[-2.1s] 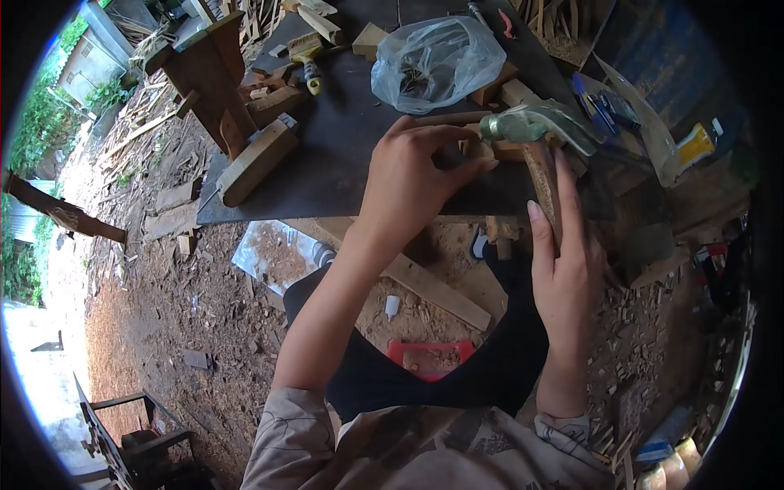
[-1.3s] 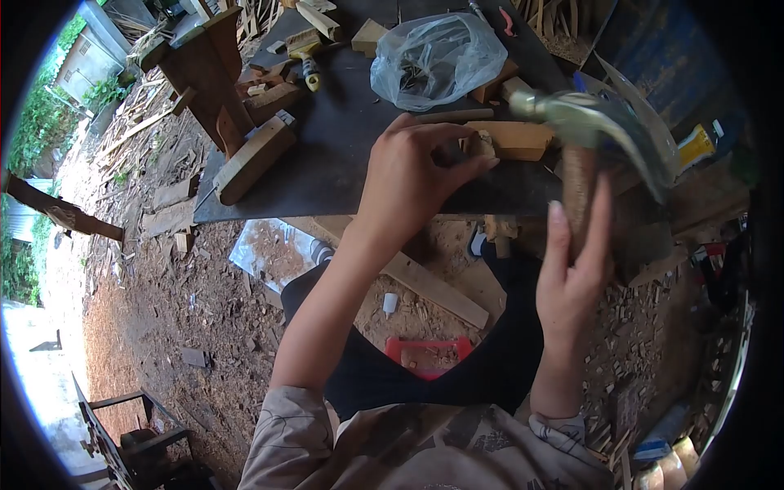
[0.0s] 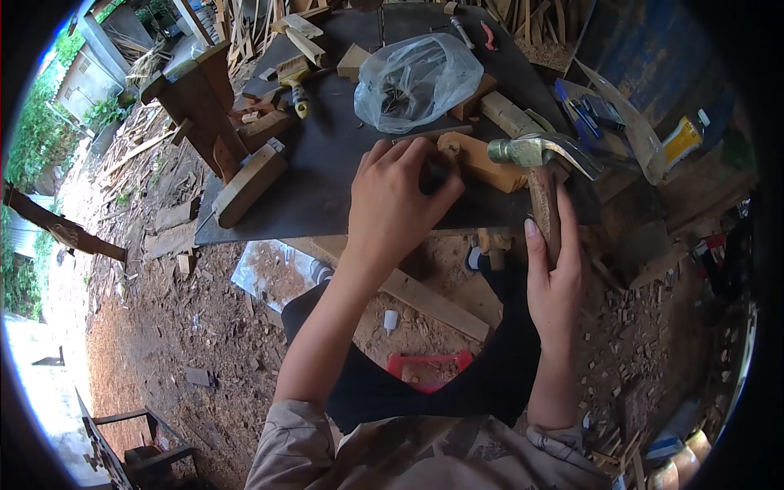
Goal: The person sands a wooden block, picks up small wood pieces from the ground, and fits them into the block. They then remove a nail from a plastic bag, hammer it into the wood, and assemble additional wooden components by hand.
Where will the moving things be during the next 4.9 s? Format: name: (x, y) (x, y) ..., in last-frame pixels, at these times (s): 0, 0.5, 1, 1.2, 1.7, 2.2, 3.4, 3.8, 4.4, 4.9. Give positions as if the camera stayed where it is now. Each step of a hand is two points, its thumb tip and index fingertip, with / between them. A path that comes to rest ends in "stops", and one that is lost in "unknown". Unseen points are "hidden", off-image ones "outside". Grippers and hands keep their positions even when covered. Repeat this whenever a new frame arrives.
claw hammer with wooden handle: (545, 211) (562, 208) (572, 212) (566, 216) (564, 222) (561, 224) (578, 217) (543, 162) (569, 117) (586, 88)
left hand: (451, 175)/(433, 158) (452, 178)/(430, 156) (449, 173)/(429, 157) (450, 172)/(429, 156) (447, 167)/(432, 151) (442, 164)/(437, 134) (484, 241)/(492, 190) (476, 243)/(501, 186) (460, 220)/(498, 186) (460, 218)/(496, 187)
right hand: (533, 225)/(556, 179) (549, 222)/(574, 181) (560, 224)/(581, 186) (555, 230)/(576, 190) (551, 237)/(572, 196) (549, 239)/(570, 197) (565, 226)/(583, 191) (535, 176)/(534, 125) (552, 128)/(558, 74) (555, 106)/(558, 55)

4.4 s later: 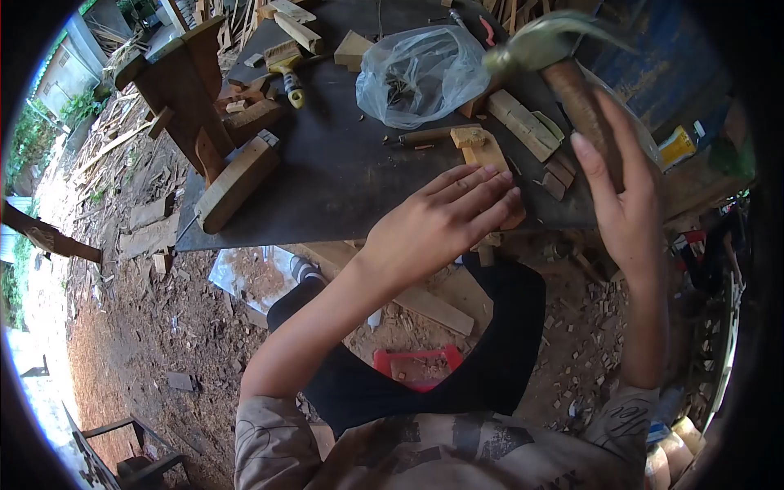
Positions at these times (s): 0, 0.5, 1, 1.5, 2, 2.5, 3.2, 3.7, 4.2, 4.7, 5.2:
claw hammer with wooden handle: (593, 129) (615, 104) (605, 111) (605, 152) (580, 150) (580, 150) (598, 171) stops
carved orange wooden block: (492, 171) (490, 171) (491, 173) (495, 173) (499, 171) (498, 171) (505, 177) (493, 187) (484, 165) (507, 148) (494, 164)
small dark brown wood piece: (554, 186) (554, 186) (554, 186) (554, 186) (554, 186) (554, 186) (558, 181) (557, 175) (514, 134) (534, 110) (526, 112)
left hand: (474, 226)/(517, 192) (473, 223)/(514, 192) (472, 223)/(519, 190) (470, 228)/(522, 190) (471, 233)/(522, 190) (472, 232)/(523, 190) (497, 255)/(525, 195) (494, 242)/(499, 193) (497, 189)/(472, 144) (520, 157)/(480, 112) (480, 167)/(484, 125)
right hand: (582, 140)/(592, 87) (592, 121)/(594, 68) (585, 125)/(586, 90) (598, 153)/(608, 128) (579, 147)/(584, 121) (575, 154)/(579, 125) (554, 188)/(572, 177) (566, 178)/(562, 171) (537, 148)/(528, 130) (554, 143)/(545, 118) (551, 149)/(542, 126)

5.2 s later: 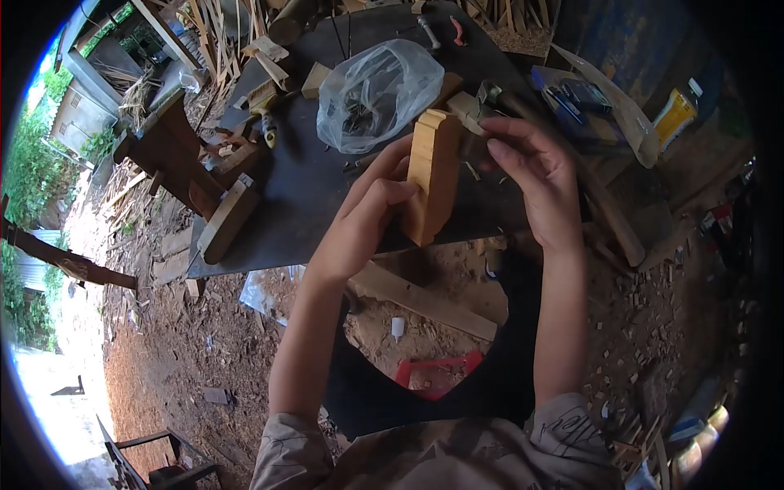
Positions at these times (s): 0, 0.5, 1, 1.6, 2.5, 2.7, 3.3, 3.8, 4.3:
carved orange wooden block: (432, 175) (432, 169) (434, 159) (426, 210) (437, 223) (417, 179) (422, 173) (424, 179) (418, 175)
small dark brown wood piece: (467, 113) (468, 173) (458, 166) (421, 235) (441, 260) (442, 202) (457, 180) (462, 186) (455, 182)
left hand: (407, 184)/(425, 136) (477, 192)/(438, 139) (463, 177)/(428, 136) (401, 243)/(440, 207) (438, 274)/(454, 209) (439, 206)/(428, 160) (457, 196)/(427, 154) (465, 203)/(432, 156) (457, 199)/(425, 157)
right hand: (492, 148)/(483, 124) (488, 178)/(490, 155) (484, 184)/(489, 151) (519, 170)/(500, 149) (509, 176)/(493, 159) (481, 203)/(489, 165) (468, 197)/(478, 173) (481, 177)/(474, 168) (467, 189)/(470, 172)

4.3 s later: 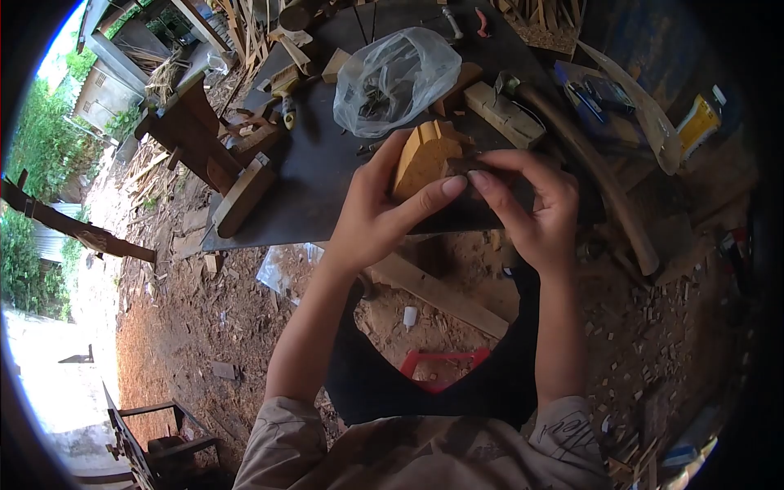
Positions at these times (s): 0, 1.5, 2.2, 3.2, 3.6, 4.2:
carved orange wooden block: (425, 160) (423, 179) (439, 161) (450, 165) stops
small dark brown wood piece: (463, 169) (452, 203) hidden hidden hidden hidden
left hand: (461, 185)/(435, 143) (441, 216)/(439, 165) (463, 191)/(439, 129) (466, 198)/(444, 151) (466, 198)/(436, 161) (466, 200)/(446, 151)
right hand: (472, 176)/(477, 159) (518, 163)/(498, 169) (527, 139)/(507, 150) (523, 142)/(504, 152) (512, 144)/(495, 151) (477, 152)/(471, 146)

